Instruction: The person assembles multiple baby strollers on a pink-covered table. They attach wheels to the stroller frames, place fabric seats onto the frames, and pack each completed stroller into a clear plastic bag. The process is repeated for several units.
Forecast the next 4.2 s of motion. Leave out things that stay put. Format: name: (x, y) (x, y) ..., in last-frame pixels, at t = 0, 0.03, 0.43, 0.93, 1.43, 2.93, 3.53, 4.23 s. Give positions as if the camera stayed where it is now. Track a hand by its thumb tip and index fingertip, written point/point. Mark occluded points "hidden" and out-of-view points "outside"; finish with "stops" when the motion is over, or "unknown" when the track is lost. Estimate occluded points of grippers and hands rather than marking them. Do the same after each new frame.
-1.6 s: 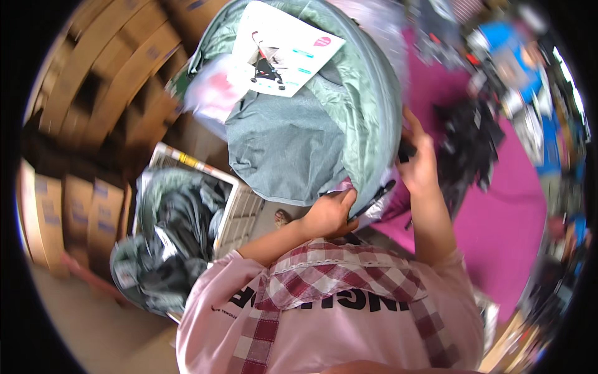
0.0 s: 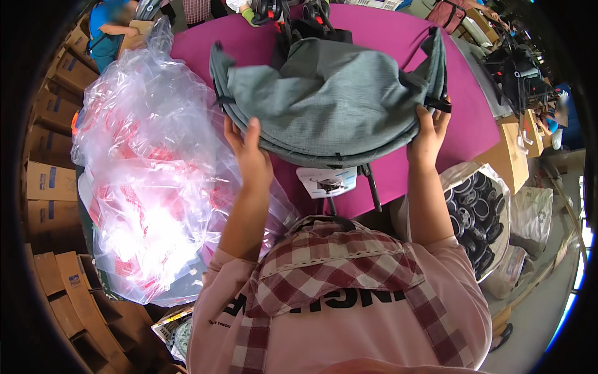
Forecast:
grey-green stroller canopy with tag: (329, 105) (328, 102) (330, 47) (322, 33) (302, 20) stops
black stroller wheel set: hidden hidden hidden hidden hidden (463, 196) (440, 168) (350, 163)
left hand: (252, 123)/(229, 113) (255, 121)/(234, 114) (290, 51)/(272, 39) (301, 22)/(286, 14) (292, 41)/(282, 36) (401, 207)/(400, 203) (375, 222)/(372, 213) (314, 174)/(303, 163)
right hand: (422, 107)/(441, 93) (417, 99)/(437, 88) (368, 58)/(371, 41) (351, 42)/(348, 32) (357, 41)/(355, 36) (465, 199)/(469, 196) (432, 174)/(448, 157) (371, 181)/(376, 165)

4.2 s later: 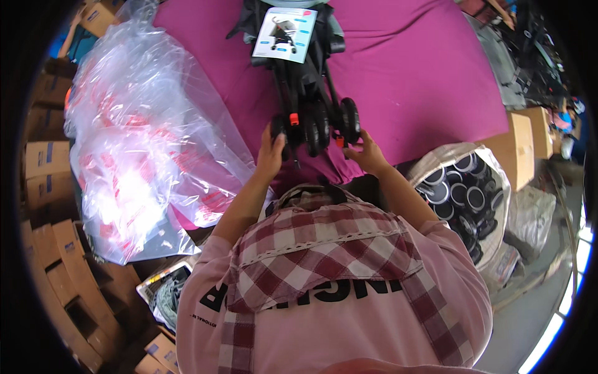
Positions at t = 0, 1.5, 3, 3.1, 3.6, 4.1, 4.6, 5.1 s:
black stroller wheel set: (315, 126) (297, 142) stops
clear plastic bag with red print: hidden (235, 175) (261, 222) (248, 203) (248, 221) (253, 261) (186, 273) (204, 239)
left hand: (278, 136)/(270, 125) (229, 247)/(217, 242) (224, 264)/(211, 261) (218, 257)/(210, 255) (205, 281)/(192, 278) (273, 324)/(267, 324) (257, 301)/(256, 302) (199, 300)/(177, 286)
right hand: (345, 149)/(355, 132) (243, 149)/(230, 129) (223, 238)/(214, 243) (205, 176)/(197, 175) (235, 263)/(205, 271) (202, 288)/(217, 276) (224, 198)/(223, 197) (257, 249)/(251, 243)

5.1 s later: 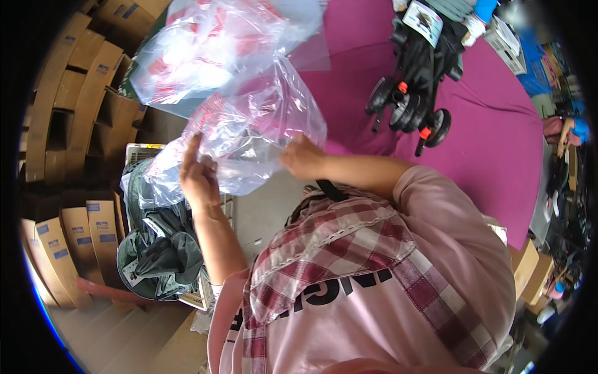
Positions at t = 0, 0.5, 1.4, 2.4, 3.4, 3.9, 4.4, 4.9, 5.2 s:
clear plastic bag with red print: (238, 136) (320, 136) (377, 10) stops
folded black stroller frame with white handles: hidden hidden (517, 93) (517, 93) (512, 112) (485, 122) (494, 116) (463, 127) (479, 110)
left hand: (205, 163)/(196, 134) (363, 81)/(355, 61) (404, 8)/outside unknown
right hand: (290, 170)/(289, 161) (402, 175)/(401, 170) (424, 112)/(421, 115) (406, 145)/(402, 153) (490, 128)/(485, 130) (415, 130)/(414, 135) (444, 117)/(453, 128) (392, 117)/(397, 121) (428, 98)/(440, 90)

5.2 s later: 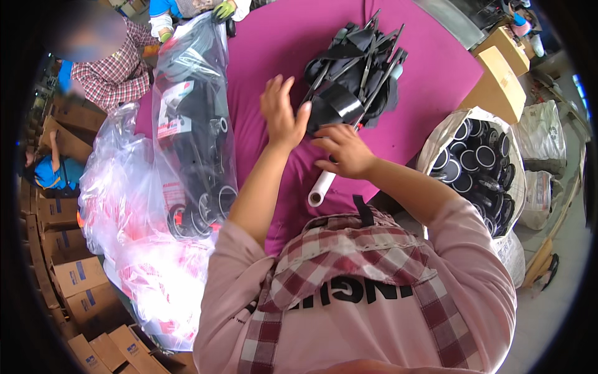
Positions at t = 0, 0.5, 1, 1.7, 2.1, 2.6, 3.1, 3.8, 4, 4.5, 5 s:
folded black stroller frame with white handles: (355, 79) (351, 91) (347, 96) (354, 119) (304, 97) (302, 103) (290, 145) (262, 285) (256, 315) stops
left hand: (309, 104)/(290, 80) (299, 229)/(289, 212) (311, 218)/(306, 220) (239, 228)/(236, 229) (279, 210)/(276, 209) (285, 213)/(284, 214) (282, 238)/(281, 236) (335, 315)/(333, 314) (325, 317)/(323, 319) outside outside
right hand: (319, 162)/(317, 143) (423, 59)/(418, 60) (399, 61)/(402, 58) (432, 120)/(427, 124) (374, 115)/(367, 122) (408, 124)/(416, 123) (383, 201)/(388, 201) (330, 202)/(334, 200) (333, 195)/(337, 194) (286, 311)/(278, 305) (295, 314)/(290, 309)

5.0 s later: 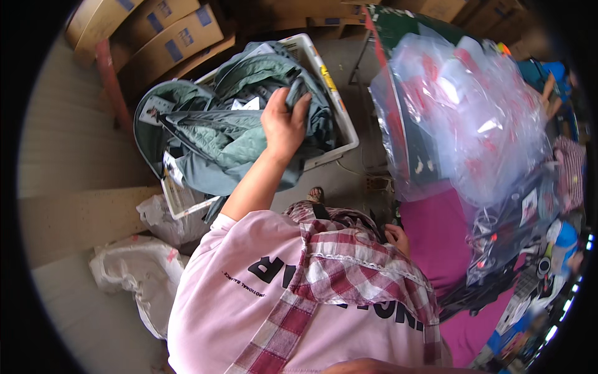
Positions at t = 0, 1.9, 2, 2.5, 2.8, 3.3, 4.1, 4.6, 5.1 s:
grey-green stroller canopy with tag: (234, 145) (529, 289) (522, 290) (477, 269) (491, 289) (460, 272) (482, 289) (489, 296) (509, 290)
left hand: (307, 96)/(294, 99) (528, 252)/(523, 243) (523, 253)/(518, 245) (479, 239)/(471, 230) (524, 243)/(522, 229) (446, 275)/(447, 274) (481, 247)/(476, 231) (488, 264)/(485, 250) (513, 274)/(521, 264)
right hand: (385, 232)/(386, 226) (519, 315)/(532, 306) (509, 310)/(522, 300) (462, 318)/(456, 313) (470, 335)/(474, 336) (473, 321)/(472, 321) (475, 327)/(477, 324) (480, 326)/(480, 324) (497, 308)/(499, 308)

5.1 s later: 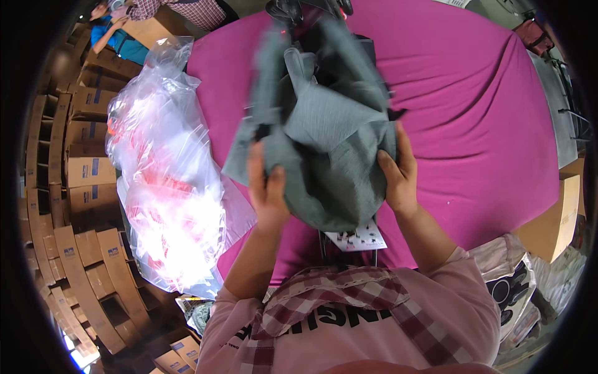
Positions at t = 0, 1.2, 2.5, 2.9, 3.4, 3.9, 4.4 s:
folded black stroller frame with white handles: (325, 88) (325, 88) (341, 138) (336, 180) (341, 167) stops
grey-green stroller canopy with tag: (325, 140) (332, 32) (325, 70) stops
left hand: (273, 168)/(253, 142) (287, 34)/(281, 30) (326, 216)/(330, 202) (347, 259)/(356, 250) (391, 265)/(398, 255) (374, 271)/(378, 260) (327, 270)/(329, 260)
right hand: (383, 149)/(394, 121) (370, 12)/(367, 10) (356, 222)/(359, 224) (406, 278)/(411, 270) (460, 319)/(467, 314) (501, 284)/(510, 287) (488, 274)/(506, 271)

